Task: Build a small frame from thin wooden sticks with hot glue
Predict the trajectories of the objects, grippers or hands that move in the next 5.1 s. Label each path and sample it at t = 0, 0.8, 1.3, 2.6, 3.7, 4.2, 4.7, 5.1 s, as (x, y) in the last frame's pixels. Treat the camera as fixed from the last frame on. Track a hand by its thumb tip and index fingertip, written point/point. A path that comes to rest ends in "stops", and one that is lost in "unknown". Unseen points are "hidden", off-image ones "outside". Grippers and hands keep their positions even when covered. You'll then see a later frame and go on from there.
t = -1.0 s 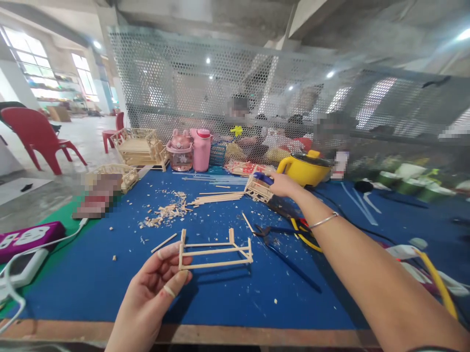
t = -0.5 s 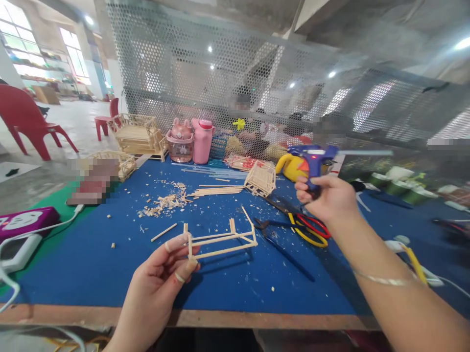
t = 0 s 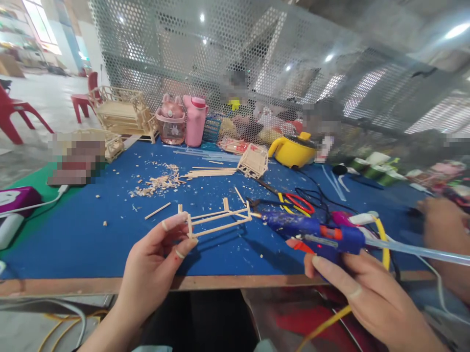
small wooden stick frame: (216, 219) (217, 218) (218, 217) (223, 229) (222, 229) (224, 229) (227, 215) (221, 216)
blue hot glue gun: (316, 235) (302, 223) (303, 221) (309, 240) (320, 242) (287, 252) (287, 258) (286, 263)
left hand: (192, 239)/(185, 216) (193, 240)/(184, 218) (194, 240)/(185, 218) (202, 274)/(218, 244) (193, 242)/(200, 222) (200, 232)/(194, 222) (182, 257)/(199, 253) (188, 265)/(205, 258)
right hand: (307, 263)/(315, 274) (303, 244)/(294, 242) (303, 240)/(300, 250) (309, 260)/(307, 260) (312, 256)/(307, 262) (291, 264)/(280, 261) unknown

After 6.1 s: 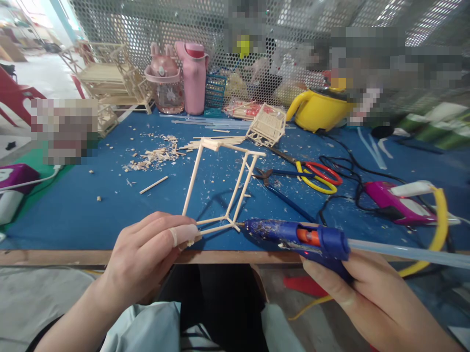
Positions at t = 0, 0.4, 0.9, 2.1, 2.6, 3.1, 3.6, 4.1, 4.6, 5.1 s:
small wooden stick frame: (220, 188) (222, 188) (215, 194) (227, 195) (228, 195) (228, 196) (229, 198) (229, 194) (224, 176) (224, 156)
blue hot glue gun: (303, 242) (303, 243) hidden (284, 238) (290, 236) (297, 234) (361, 101) (268, 111) (277, 117) (277, 117)
left hand: (182, 238)/(198, 235) (180, 238)/(198, 234) (188, 218)/(189, 209) (189, 210)/(199, 206) (191, 209)/(199, 206) (192, 210)/(200, 205) (191, 210)/(202, 208) (191, 206)/(203, 209) (184, 190)/(193, 194) (194, 143)/(197, 151)

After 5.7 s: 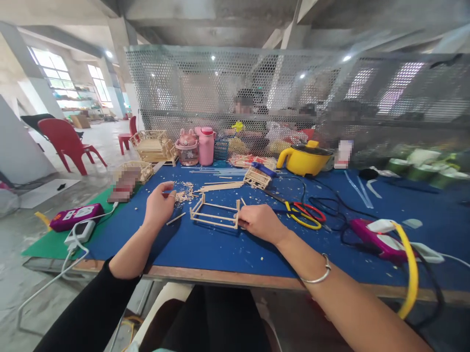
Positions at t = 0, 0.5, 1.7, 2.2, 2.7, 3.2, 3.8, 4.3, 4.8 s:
short thin wooden stick: (243, 201) (243, 201) (243, 201) (243, 202) (245, 191) (202, 219) (200, 216) (207, 208) (248, 259)
left hand: (174, 192)/(174, 185) (194, 235)/(197, 231) (195, 229)/(189, 225) (166, 234)/(159, 249) (185, 231)/(177, 201) (187, 231)/(175, 200) (187, 232)/(177, 201) (180, 224)/(172, 201) (223, 259)/(239, 258)
right hand: (237, 219)/(239, 222) (228, 230)/(232, 232) (242, 211)/(241, 213) (243, 206)/(249, 209) (247, 190)/(246, 193) (208, 222)/(205, 211) (207, 219)/(206, 208) (213, 213)/(213, 202) (272, 225)/(266, 216)

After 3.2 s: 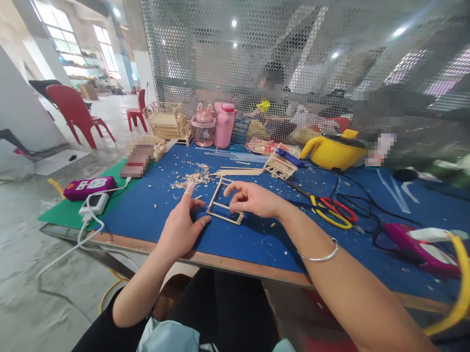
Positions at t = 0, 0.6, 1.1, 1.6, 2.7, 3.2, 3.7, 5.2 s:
short thin wooden stick: (222, 205) (221, 202) (229, 195) (280, 255) (254, 226) (255, 227) (256, 227) (299, 193)
scissors with red and yellow handles: (325, 208) (325, 208) (325, 208) (325, 208) (329, 202) (343, 193) hidden (354, 213)
left hand: (205, 216)/(193, 182) (205, 217)/(195, 184) (199, 208)/(191, 182) (247, 251)/(263, 251) (252, 231)/(252, 239) (251, 231)/(252, 238) (251, 233)/(253, 239) (291, 203)/(291, 215)
right hand: (230, 210)/(226, 197) (228, 206)/(227, 194) (236, 200)/(235, 189) (306, 221)/(297, 210) (333, 208)/(337, 215) (341, 209)/(336, 209) unknown

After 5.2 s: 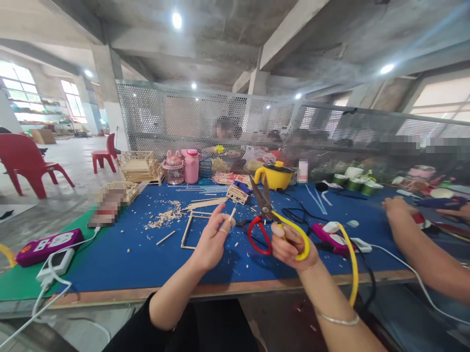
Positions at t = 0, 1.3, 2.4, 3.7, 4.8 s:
short thin wooden stick: (232, 214) (229, 236) (235, 240) (232, 238) (221, 241)
scissors with red and yellow handles: (270, 221) (266, 255) (261, 255) (260, 260) (269, 248)
left hand: (231, 222)/(235, 230) (230, 243)/(233, 239) (233, 247)/(237, 243) (230, 244)/(237, 247) (225, 239)/(231, 244)
right hand: (277, 224)/(277, 234) (271, 267)/(250, 237) (246, 252)/(252, 257) (242, 262)/(244, 252) (261, 247)/(265, 238)

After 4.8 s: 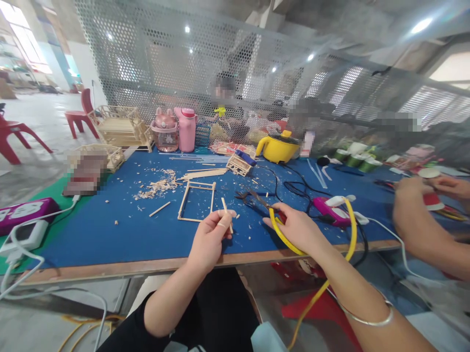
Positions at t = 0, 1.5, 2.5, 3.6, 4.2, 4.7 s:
short thin wooden stick: (227, 214) (191, 201) (192, 209) (193, 213) stops
scissors with red and yellow handles: (276, 221) (264, 202) stops
left hand: (232, 213)/(237, 217) (176, 189)/(171, 175) (183, 215)/(182, 184) (188, 214)/(188, 191) (188, 218)/(189, 191) (186, 213)/(190, 200)
right hand: (266, 219)/(270, 211) (201, 205)/(201, 210) (202, 213)/(201, 215) (201, 217)/(202, 218) (201, 219)/(202, 218) (205, 220)/(203, 210)

